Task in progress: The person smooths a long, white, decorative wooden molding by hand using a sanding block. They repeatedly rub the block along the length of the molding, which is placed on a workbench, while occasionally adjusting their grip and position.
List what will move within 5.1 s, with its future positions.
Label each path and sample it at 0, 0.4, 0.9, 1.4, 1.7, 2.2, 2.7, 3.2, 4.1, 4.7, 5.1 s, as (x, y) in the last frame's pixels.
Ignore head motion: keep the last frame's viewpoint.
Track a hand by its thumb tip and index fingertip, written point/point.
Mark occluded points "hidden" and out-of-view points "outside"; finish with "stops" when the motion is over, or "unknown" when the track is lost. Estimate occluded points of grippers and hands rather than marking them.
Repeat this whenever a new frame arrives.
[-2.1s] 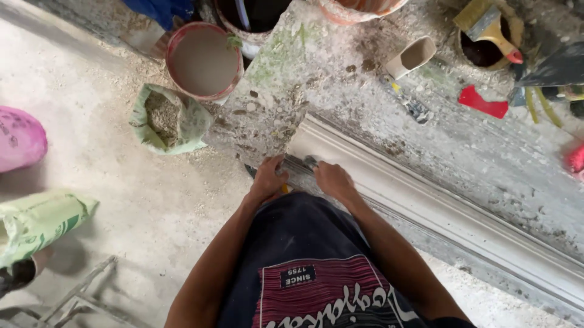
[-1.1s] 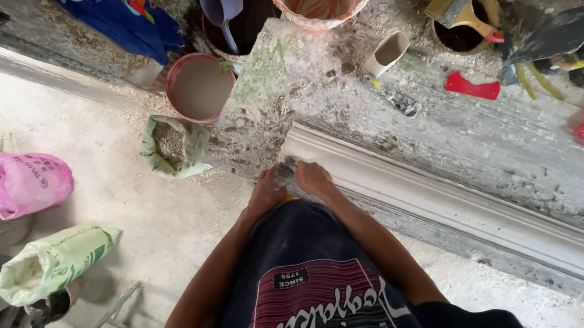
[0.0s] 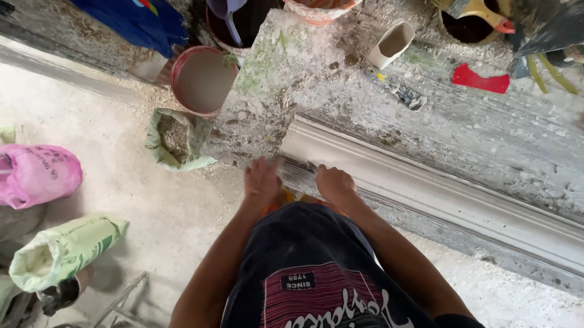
red-handled metal scraper: (315, 169) (291, 159) (279, 163) (227, 135) (214, 134) (248, 178) (262, 164) (315, 174) (363, 187) (306, 166) (409, 209)
left hand: (274, 179)/(278, 158) (253, 163)/(249, 160) (247, 149)/(246, 147) (191, 115)/(198, 117) (201, 119)/(214, 126) (207, 109)/(202, 114) (301, 140)/(315, 123) (305, 147)/(314, 128) (322, 147)/(331, 130) stops
right hand: (319, 175)/(325, 176) (300, 168)/(304, 165) (285, 167)/(289, 166) (217, 136)/(215, 119) (212, 132)/(220, 137) (246, 165)/(244, 166) (287, 156)/(287, 155) (341, 170)/(335, 168) (388, 186)/(380, 180) (329, 166)/(322, 163) (431, 205)/(424, 202)

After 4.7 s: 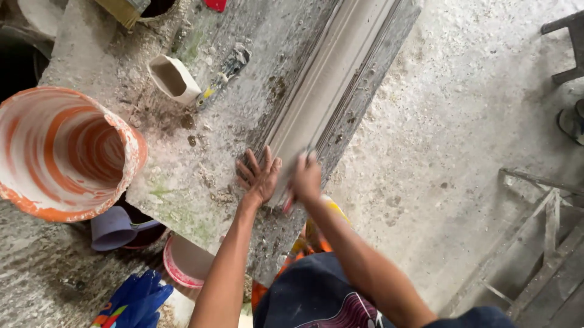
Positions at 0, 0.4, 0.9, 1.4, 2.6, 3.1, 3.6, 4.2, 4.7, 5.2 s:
red-handled metal scraper: (297, 180) (361, 73) (345, 105) outside outside outside outside outside outside outside
left hand: (278, 162)/(264, 148) (279, 166)/(264, 151) (300, 141)/(278, 121) (337, 85)/(327, 59) (333, 84)/(325, 63) outside outside outside outside outside
right hand: (301, 156)/(297, 162) (361, 48)/(356, 55) (342, 77)/(340, 89) outside outside outside outside outside outside outside

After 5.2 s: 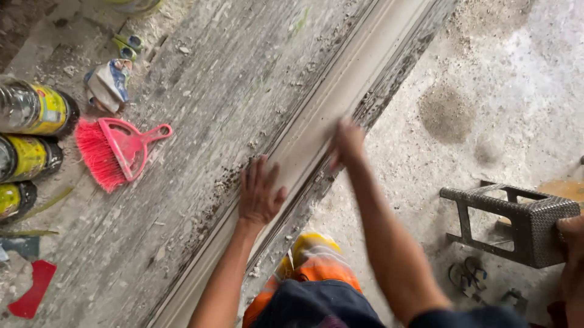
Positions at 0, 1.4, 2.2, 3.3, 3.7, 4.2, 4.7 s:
red-handled metal scraper: (338, 150) (341, 136) (374, 88) (394, 58) outside outside outside
left hand: (282, 189)/(271, 164) (315, 136)/(303, 112) (341, 97)/(340, 76) (361, 73)/(354, 52) (409, 15)/outside (405, 17)/outside (406, 11)/outside
right hand: (342, 118)/(331, 131) (350, 105)/(345, 112) (382, 58)/(376, 73) (408, 24)/(402, 30) outside outside outside

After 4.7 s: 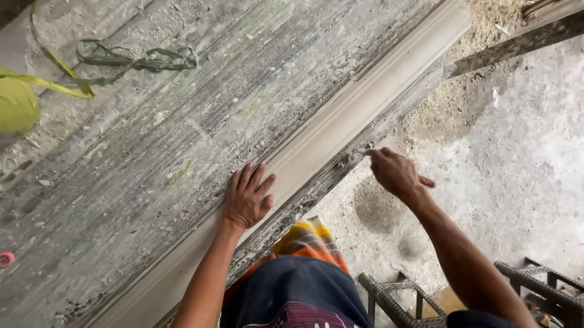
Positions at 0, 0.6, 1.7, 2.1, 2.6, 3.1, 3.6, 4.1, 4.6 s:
red-handled metal scraper: (397, 168) (437, 119) (376, 155) (405, 133) (418, 130) (383, 169) (395, 180) (372, 210) (400, 173)
right hand: (379, 159)/(371, 153) (414, 119)/(402, 116) (359, 163)/(340, 157) (380, 141)/(373, 138) (386, 130)/(384, 127) (389, 150)/(385, 156) (386, 178)/(386, 179) (364, 204)/(363, 190) (396, 165)/(394, 171)

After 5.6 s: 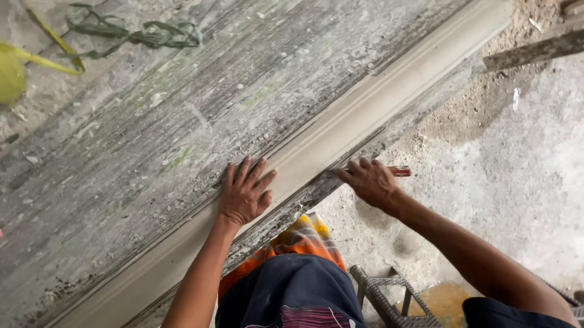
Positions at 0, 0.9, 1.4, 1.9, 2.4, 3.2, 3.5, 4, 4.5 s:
red-handled metal scraper: (372, 171) (440, 130) (375, 154) (448, 111) (400, 129) (281, 214) (369, 164) (238, 242) (228, 275)
left hand: (270, 191)/(274, 171) (268, 194)/(268, 174) (317, 215)/(295, 201) (328, 190)/(296, 192) (335, 192)/(313, 190) (276, 243)/(261, 243) (271, 244)/(256, 244) (210, 293)/(197, 293) outside
right hand: (355, 180)/(339, 170) (417, 131)/(411, 123) (362, 161)/(350, 152) (431, 127)/(422, 113) (396, 143)/(382, 134) (263, 240)/(263, 229) (343, 185)/(330, 176) (221, 264)/(214, 253) (213, 292)/(214, 271)

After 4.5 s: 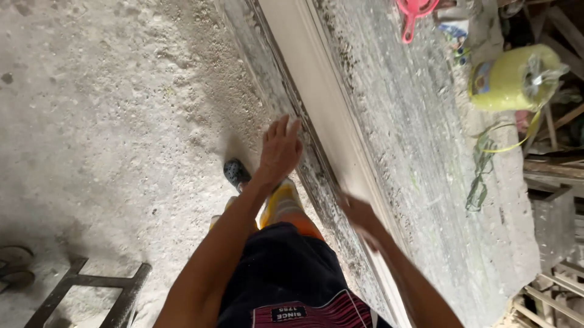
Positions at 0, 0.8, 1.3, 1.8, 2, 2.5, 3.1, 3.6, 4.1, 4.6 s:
red-handled metal scraper: (357, 221) (284, 57) (319, 142) outside (286, 69) outside outside outside outside outside
left hand: (297, 141)/(294, 119) (252, 19)/outside outside outside outside outside outside outside outside outside
right hand: (339, 204)/(337, 197) (261, 23)/(264, 41) (304, 127)/(308, 124) outside (271, 55)/(276, 55) outside outside outside outside outside

